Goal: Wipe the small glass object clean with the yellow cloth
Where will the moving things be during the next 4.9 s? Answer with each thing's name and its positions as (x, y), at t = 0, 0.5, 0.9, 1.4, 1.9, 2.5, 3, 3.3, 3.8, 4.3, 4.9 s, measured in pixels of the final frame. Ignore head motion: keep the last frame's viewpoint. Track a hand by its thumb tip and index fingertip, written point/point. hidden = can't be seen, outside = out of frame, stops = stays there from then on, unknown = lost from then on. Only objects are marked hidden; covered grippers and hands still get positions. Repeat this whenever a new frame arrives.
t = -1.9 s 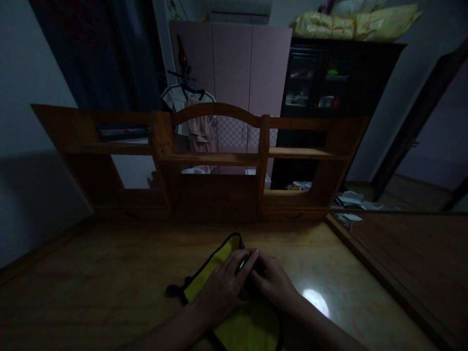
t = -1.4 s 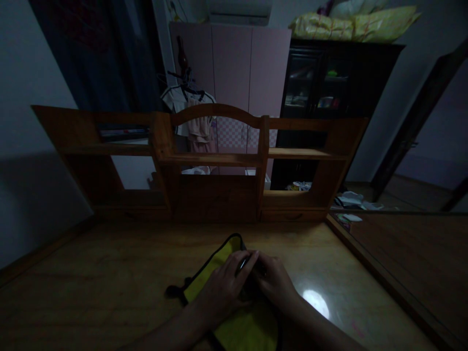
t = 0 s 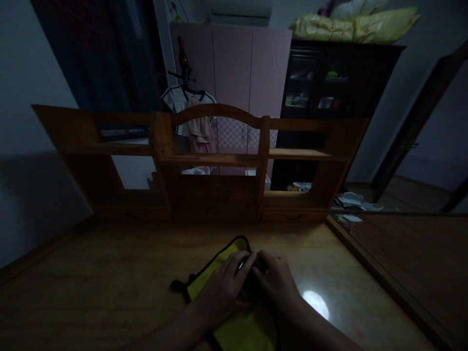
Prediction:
right hand: (254, 267)/(253, 268) (253, 271)/(243, 260) (252, 271)/(242, 261) (254, 268)/(254, 269) (253, 272)/(245, 262) (253, 267)/(251, 266) (253, 267)/(247, 265) (254, 270)/(245, 263) (252, 268)/(245, 262) (252, 267)/(246, 258) (254, 269)/(243, 257)

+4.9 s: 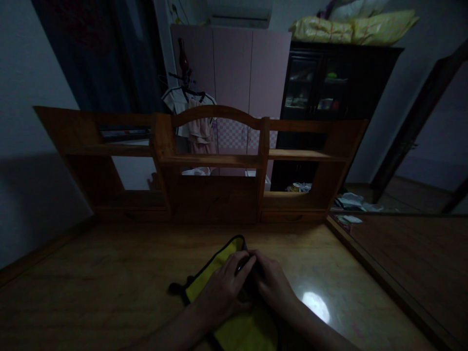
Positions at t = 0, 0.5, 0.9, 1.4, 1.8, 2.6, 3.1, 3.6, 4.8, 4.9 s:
small round glass object: (244, 275) (244, 275) (245, 275) (244, 274) (245, 274) (244, 271) (242, 264) (238, 262) (247, 270) (247, 270)
left hand: (247, 297)/(256, 257) (248, 296)/(257, 259) (248, 297)/(257, 259) (248, 297)/(256, 260) (250, 296)/(256, 259) (246, 291)/(256, 257) (243, 273)/(249, 249) (238, 272)/(242, 241) (236, 278)/(261, 267) (236, 279)/(261, 266)
right hand: (254, 270)/(243, 258) (252, 270)/(243, 256) (253, 270)/(243, 257) (252, 269)/(242, 257) (253, 273)/(243, 256) (253, 267)/(245, 253) (255, 261)/(247, 260) (251, 260)/(243, 253) (255, 266)/(251, 270) (255, 266)/(252, 272)

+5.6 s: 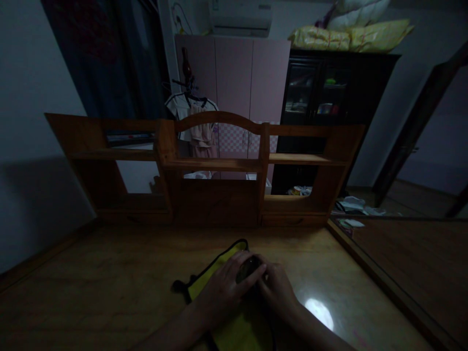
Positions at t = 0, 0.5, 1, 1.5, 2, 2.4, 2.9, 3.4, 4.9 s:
left hand: (236, 281)/(263, 270) (240, 279)/(264, 270) (239, 285)/(262, 269) (250, 290)/(256, 262) (246, 288)/(256, 260) (248, 287)/(258, 263) (246, 287)/(258, 262) (241, 283)/(250, 251) (246, 285)/(256, 261)
right hand: (255, 268)/(246, 261) (253, 276)/(245, 255) (252, 272)/(246, 249) (256, 272)/(246, 258) (251, 270)/(243, 257) (251, 269)/(246, 257) (256, 269)/(253, 270) (254, 271)/(246, 262) (256, 273)/(257, 269)

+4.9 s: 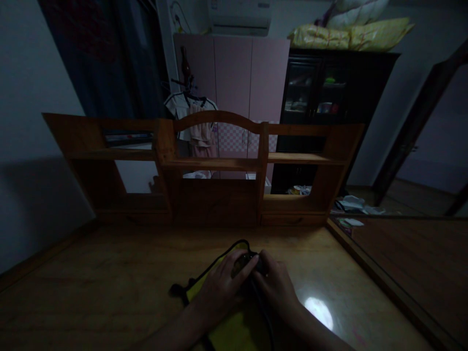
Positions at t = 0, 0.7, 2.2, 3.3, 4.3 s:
right hand: (255, 272)/(256, 268) (254, 269)/(247, 256) (252, 271)/(243, 259) (253, 266)/(246, 266) (252, 272)/(244, 257)

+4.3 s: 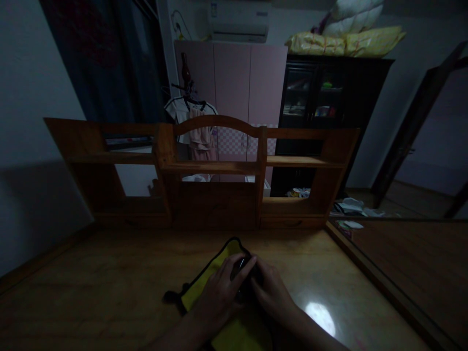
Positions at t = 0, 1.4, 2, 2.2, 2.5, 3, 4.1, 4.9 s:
small round glass object: (242, 274) (242, 274) (237, 273) (235, 268) (237, 266) (240, 271) (242, 271) (247, 275)
left hand: (241, 295)/(254, 261) (245, 295)/(253, 260) (244, 280)/(241, 247) (243, 276)/(236, 244) (244, 277)/(235, 244) (246, 283)/(238, 247) (249, 286)/(241, 248) (242, 286)/(265, 277)
right hand: (251, 276)/(243, 261) (255, 274)/(246, 267) (247, 267)/(241, 260) (250, 264)/(242, 261) (252, 260)/(245, 263) (253, 257)/(243, 263) (253, 257)/(244, 260) (249, 278)/(243, 258)

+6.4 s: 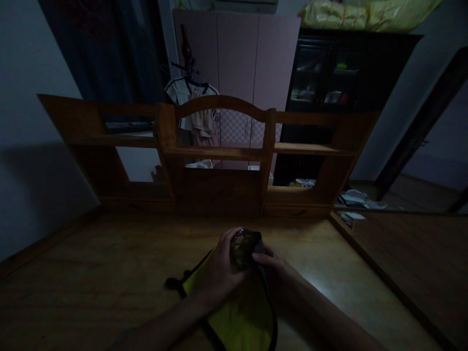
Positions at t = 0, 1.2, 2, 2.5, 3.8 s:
small round glass object: (243, 251) (244, 248) (236, 243) (235, 252) (238, 257)
yellow cloth with dark trim: (235, 296) (234, 294) (253, 275) (248, 268) (244, 262)
left hand: (251, 264)/(241, 230) (255, 266)/(239, 229) (248, 254)/(233, 225) (238, 255)/(240, 234) (254, 278)/(247, 242)
right hand: (254, 257)/(247, 243) (255, 249)/(243, 251) (262, 247)/(257, 236) (238, 288)/(232, 254) (246, 286)/(240, 246)

